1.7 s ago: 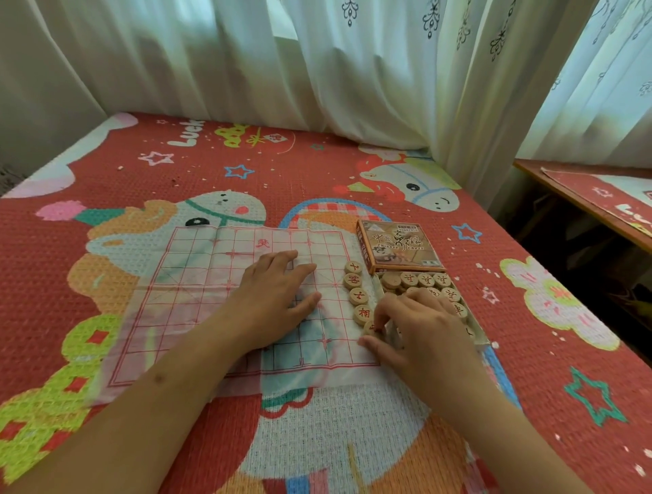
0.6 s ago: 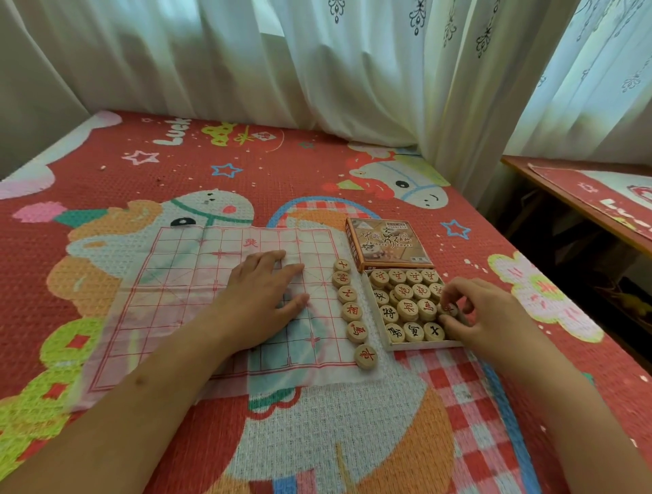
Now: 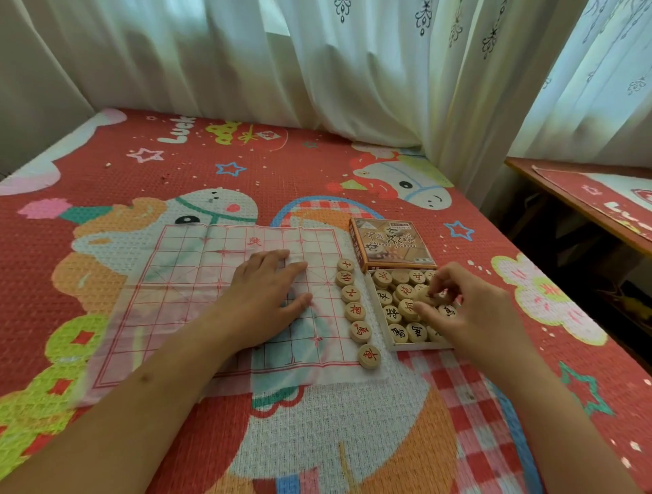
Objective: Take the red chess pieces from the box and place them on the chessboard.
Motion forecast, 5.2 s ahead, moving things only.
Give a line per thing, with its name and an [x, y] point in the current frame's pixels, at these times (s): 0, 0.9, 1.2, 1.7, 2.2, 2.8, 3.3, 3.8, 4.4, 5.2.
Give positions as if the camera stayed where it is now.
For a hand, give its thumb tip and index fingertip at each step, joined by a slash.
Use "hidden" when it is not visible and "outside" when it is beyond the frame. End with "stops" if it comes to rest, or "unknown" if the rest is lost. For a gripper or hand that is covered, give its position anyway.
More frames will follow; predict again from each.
red elephant chess piece: [409, 308] [342, 252] stops
red horse chess piece: [428, 292] [343, 242] [340, 241] stops
red chariot chess piece: [432, 294] [344, 234] [334, 236] [327, 232] stops
red cannon chess piece: hidden hidden hidden hidden hidden hidden [422, 298] [318, 340] stops
red cannon chess piece: hidden hidden hidden hidden hidden hidden [434, 291] [319, 330] [302, 235] [301, 238]
left hand: [312, 290]/[306, 256] [310, 291]/[305, 256] [310, 291]/[305, 255] [309, 291]/[302, 255] [310, 284]/[308, 251] [313, 287]/[314, 253] [313, 286]/[315, 253] [278, 273]/[282, 244] stops
right hand: [410, 309]/[429, 298] [334, 237]/[345, 227] [326, 236]/[337, 232] [320, 220]/[333, 221] [432, 282]/[434, 277] [382, 299]/[397, 287] [419, 307]/[426, 295] [319, 348]/[321, 333] [297, 238]/[303, 233] [432, 299]/[444, 291]

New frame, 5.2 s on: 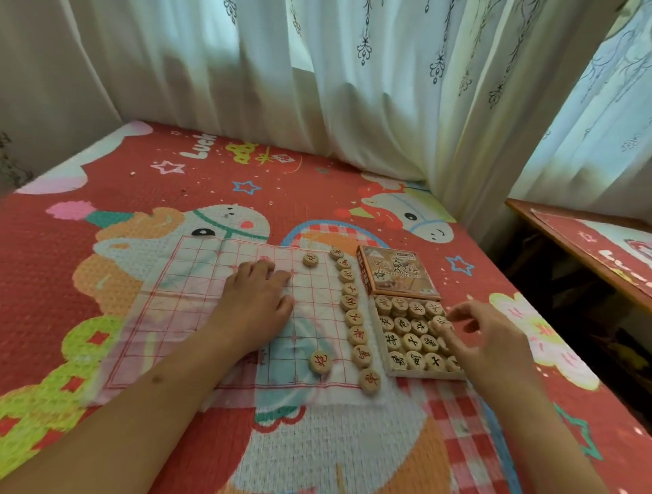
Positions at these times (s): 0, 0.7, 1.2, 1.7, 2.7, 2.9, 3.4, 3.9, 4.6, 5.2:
red soldier chess piece: hidden hidden hidden hidden [292, 376] [292, 375] [296, 336] stops
red soldier chess piece: hidden hidden hidden hidden [301, 370] [302, 368] [305, 330] [299, 305] stops
red soldier chess piece: hidden hidden hidden hidden [302, 364] [304, 362] [306, 325] [296, 298] [294, 274] [295, 273]
red soldier chess piece: hidden hidden [425, 304] [415, 298] [306, 358] [309, 357] [309, 319] [297, 290] [293, 266] [290, 251]
left hand: [291, 289]/[291, 266] [293, 291]/[292, 267] [292, 290]/[291, 266] [293, 290]/[291, 266] [276, 284]/[275, 260] [279, 285]/[276, 261] [277, 282]/[272, 260] [274, 281]/[267, 258] stops
right hand: [434, 330]/[446, 323] [436, 318]/[444, 314] [412, 316]/[424, 300] [399, 312]/[413, 292] [291, 404]/[299, 360] [294, 395]/[307, 355] [296, 346]/[309, 323] [290, 310]/[300, 292] [288, 272]/[298, 268] [289, 248]/[295, 247]

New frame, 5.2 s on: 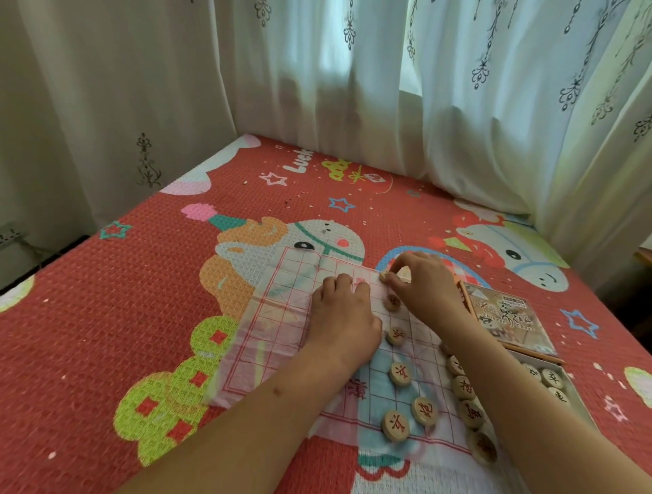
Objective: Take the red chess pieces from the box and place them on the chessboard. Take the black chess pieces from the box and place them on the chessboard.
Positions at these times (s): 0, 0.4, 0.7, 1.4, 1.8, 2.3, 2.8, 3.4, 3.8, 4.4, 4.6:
white cardboard box tray: [547, 392] [547, 392] [547, 392] [547, 392] [547, 392] [539, 406] [591, 486] [586, 483] stops
black soldier chess piece: hidden hidden hidden hidden hidden hidden hidden [608, 441] [582, 433] [570, 427] [577, 423]
right hand: [386, 274]/[392, 274] [423, 330]/[407, 327] [419, 350]/[397, 334] [391, 408]/[395, 317] [464, 357]/[468, 294] [564, 388]/[569, 385] [626, 455]/[615, 433] [590, 433]/[596, 428] [567, 437]/[582, 428] [543, 425]/[562, 417] [548, 424]/[573, 418]

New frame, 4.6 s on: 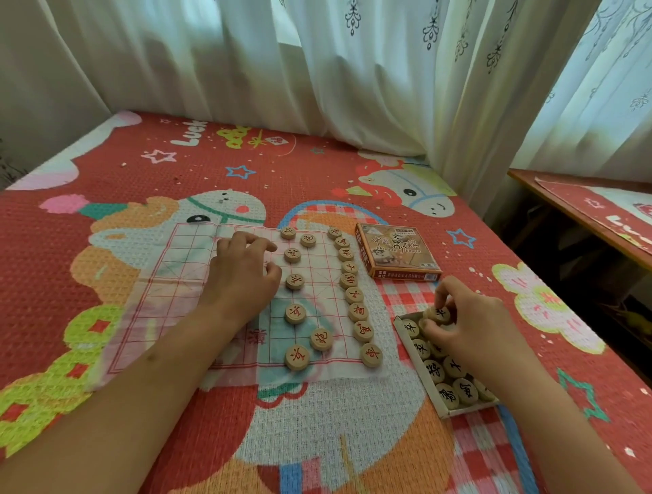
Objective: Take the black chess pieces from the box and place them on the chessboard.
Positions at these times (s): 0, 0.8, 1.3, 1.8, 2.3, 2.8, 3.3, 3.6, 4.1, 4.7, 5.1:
black soldier chess piece: hidden hidden [420, 340] [340, 311] [211, 359] stops
black soldier chess piece: hidden hidden hidden [348, 301] [218, 334] [220, 318] stops
black soldier chess piece: hidden hidden hidden [361, 295] [240, 327] [238, 308] [241, 274] [227, 282] stops
black soldier chess piece: hidden hidden hidden [339, 307] [199, 349] [212, 349] [212, 349] [212, 349] [216, 276] [228, 251] [228, 251]
black soldier chess piece: [439, 314] [417, 315] [432, 325] [357, 289] [221, 323] [217, 302] [221, 266] [208, 279] [214, 269] [236, 224] [233, 229]
left hand: [272, 261]/[273, 244] [271, 259]/[270, 243] [270, 258]/[269, 242] [209, 246]/[213, 228] [175, 253]/[178, 235] stops
right hand: [422, 321]/[435, 311] [403, 331]/[415, 310] [414, 353]/[428, 321] [328, 333]/[354, 289] [205, 354]/[219, 322] [204, 324]/[215, 298] [215, 277]/[224, 266] [205, 294]/[216, 287] [202, 283]/[217, 272] [228, 229]/[239, 216] [241, 226]/[235, 217]

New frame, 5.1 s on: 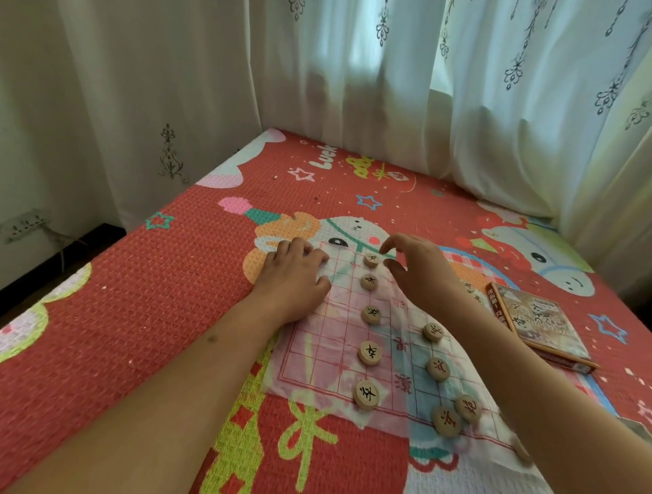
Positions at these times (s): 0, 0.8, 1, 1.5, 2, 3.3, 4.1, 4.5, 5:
white cardboard box tray: [624, 477] [624, 477] [624, 477] [624, 477] [624, 477] [633, 479] outside outside outside
black cannon chess piece: hidden hidden hidden [637, 463] [348, 359] [340, 366] stops
black cannon chess piece: [608, 459] [608, 459] [615, 456] [650, 458] [354, 350] [351, 272] stops
left hand: [327, 271]/[326, 251] [336, 274]/[346, 256] [334, 273]/[344, 255] [335, 270]/[343, 253] [322, 270]/[326, 255] [483, 382]/[489, 405] outside outside [307, 379]/[316, 368]
right hand: [386, 261]/[381, 251] [639, 481]/[646, 470] [592, 455]/[603, 446] [620, 460]/[646, 459] [340, 359]/[350, 346] outside outside outside outside

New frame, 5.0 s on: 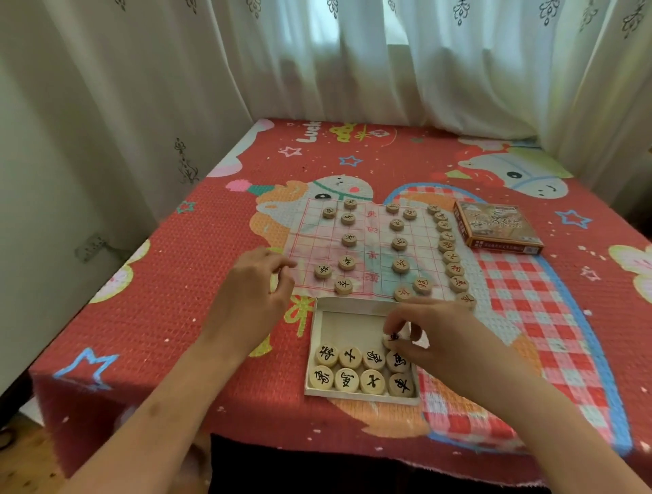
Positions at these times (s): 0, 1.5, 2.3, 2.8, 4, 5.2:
stack of black chess pieces: [394, 337] [382, 351] [347, 347] [324, 341] [316, 361] [349, 246]
left hand: [289, 268]/[297, 265] [288, 279]/[298, 277] [285, 277]/[295, 276] [283, 275]/[293, 275] [280, 273]/[291, 273] [263, 191]/[274, 192]
right hand: [389, 343]/[385, 338] [378, 356]/[377, 340] [343, 365]/[342, 335] [317, 360]/[316, 323] [305, 391]/[305, 339] [335, 264]/[348, 224]

